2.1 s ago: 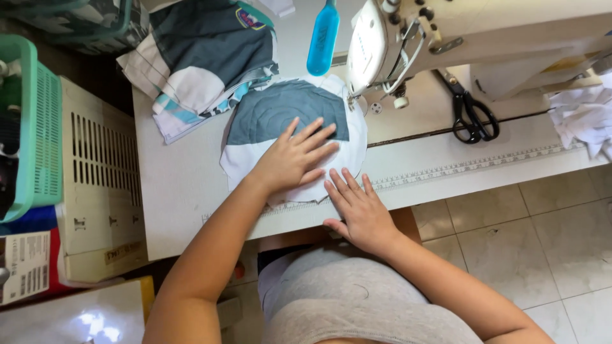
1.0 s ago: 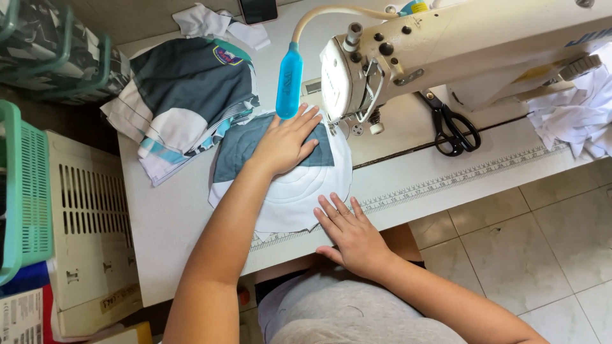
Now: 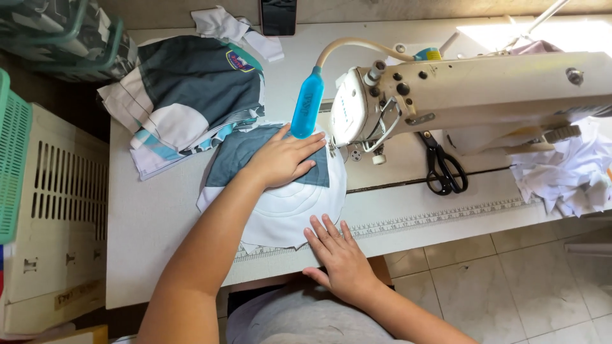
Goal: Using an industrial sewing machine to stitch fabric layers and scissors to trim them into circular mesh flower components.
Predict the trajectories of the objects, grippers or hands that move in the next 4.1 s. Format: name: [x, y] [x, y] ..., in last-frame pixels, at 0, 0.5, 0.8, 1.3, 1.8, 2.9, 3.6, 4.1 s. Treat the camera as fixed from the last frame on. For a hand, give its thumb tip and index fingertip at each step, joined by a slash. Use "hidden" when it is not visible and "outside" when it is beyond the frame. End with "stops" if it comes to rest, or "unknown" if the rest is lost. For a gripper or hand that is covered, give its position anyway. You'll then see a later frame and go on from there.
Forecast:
left hand: [314, 162]/[326, 141] [313, 161]/[326, 138] [312, 160]/[325, 138] [313, 160]/[325, 138] [312, 156]/[321, 132] [311, 156]/[318, 135] [311, 150]/[301, 123] [303, 148]/[318, 138]
right hand: [303, 270]/[305, 230] [304, 269]/[305, 228] [305, 268]/[305, 228] [304, 268]/[305, 228] [308, 264]/[310, 223] [339, 220]/[336, 199] [339, 180]/[351, 154] [344, 170]/[354, 152]

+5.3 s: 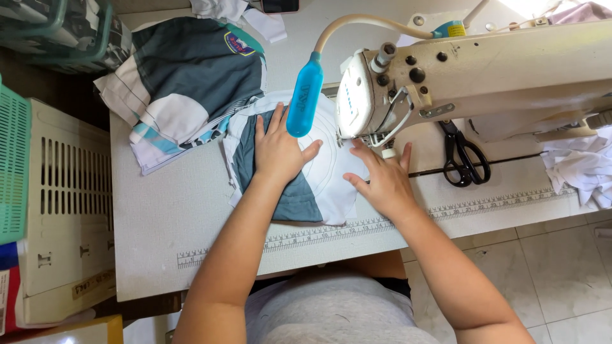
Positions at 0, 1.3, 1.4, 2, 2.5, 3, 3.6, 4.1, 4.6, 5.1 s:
left hand: [319, 142]/[298, 109] [321, 152]/[322, 122] [321, 155]/[327, 128] [326, 171]/[313, 122] [327, 161]/[300, 122] [328, 173]/[319, 130] [334, 172]/[312, 128] [334, 164]/[318, 122] [332, 159]/[308, 121] [331, 174]/[307, 134]
right hand: [346, 174]/[354, 150] [344, 188]/[357, 157] [347, 188]/[359, 154] [352, 174]/[365, 140] [347, 165]/[357, 143] [349, 156]/[366, 129] [349, 178]/[347, 160] [349, 179]/[349, 164] [356, 173]/[352, 164] [356, 166]/[355, 156]

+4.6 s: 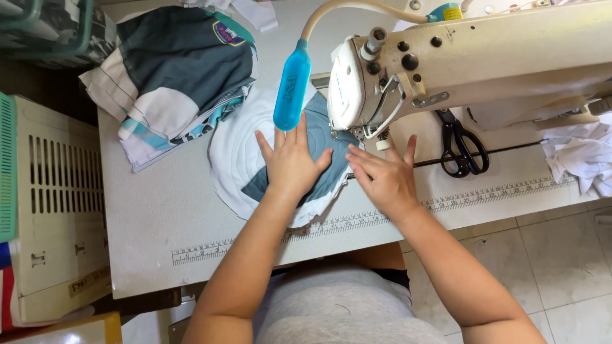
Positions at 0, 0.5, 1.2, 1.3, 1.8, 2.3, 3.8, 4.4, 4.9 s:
round white and teal stitched fabric piece: [281, 155] [286, 160] [295, 164] stops
left hand: [328, 151]/[302, 112] [327, 166]/[302, 126] [312, 171]/[283, 132] [302, 166]/[276, 129] [195, 182]/[168, 165] [327, 183]/[302, 140] [329, 179]/[308, 135] [328, 179]/[310, 135] [343, 154]/[319, 110]
right hand: [352, 165]/[349, 156] [353, 157]/[351, 148] [361, 168]/[363, 145] [362, 167]/[364, 146] [368, 164]/[367, 147] [373, 164]/[371, 148] unknown

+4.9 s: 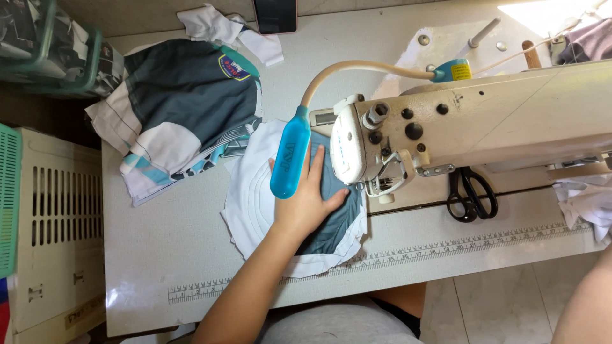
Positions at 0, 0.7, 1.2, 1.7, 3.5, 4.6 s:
round white and teal stitched fabric piece: [294, 199] [285, 196] [288, 190] [277, 195] [250, 207] [247, 205]
black tailor's scissors: [467, 189] [467, 189] [457, 185] [438, 227] [447, 195] [346, 266]
left hand: [345, 192]/[322, 147] [339, 197]/[317, 146] [347, 187]/[334, 143] [337, 191]/[324, 147] [303, 208]/[295, 164] [309, 181]/[297, 182]

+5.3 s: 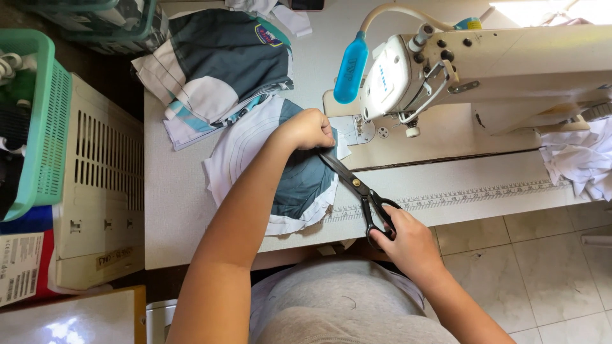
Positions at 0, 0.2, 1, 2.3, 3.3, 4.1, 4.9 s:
round white and teal stitched fabric piece: [274, 166] [273, 165] [263, 160] [292, 180] [287, 195] [297, 201] [289, 205]
black tailor's scissors: [366, 195] [367, 193] [382, 222] [462, 200] [464, 136] stops
left hand: [331, 144]/[329, 145] [335, 141]/[332, 142] [281, 148]/[282, 159] [314, 203]/[316, 184] [268, 208]/[263, 179] [305, 193]/[302, 160] unknown
right hand: [373, 233]/[383, 211] [376, 230]/[382, 211] [388, 260]/[387, 249] [459, 238]/[470, 223] [333, 210]/[334, 200] [334, 197]/[331, 171] [316, 222]/[312, 199]

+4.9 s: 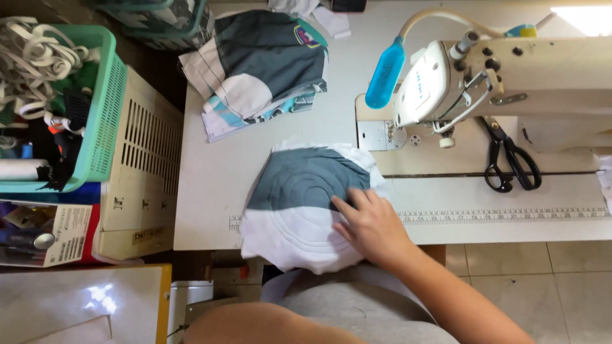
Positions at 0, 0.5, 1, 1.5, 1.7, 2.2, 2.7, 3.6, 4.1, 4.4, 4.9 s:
round white and teal stitched fabric piece: [311, 207] [322, 203] [326, 206] [361, 211] [369, 204] [368, 209] [381, 217] [383, 222] [384, 220] [384, 220] [382, 216]
black tailor's scissors: [505, 153] [505, 153] [505, 153] [505, 153] [505, 153] [505, 153] [505, 153] [505, 153] [500, 147] [506, 147] [497, 188]
right hand: [336, 227]/[334, 203] [345, 230]/[345, 208] [379, 183]/[392, 171] [417, 174]/[420, 159] [439, 193]/[446, 177] [418, 213]/[410, 192] [419, 201]/[427, 187] [429, 205]/[443, 183] [494, 173]/[506, 158] [497, 175]/[520, 153] [506, 231]/[506, 209]

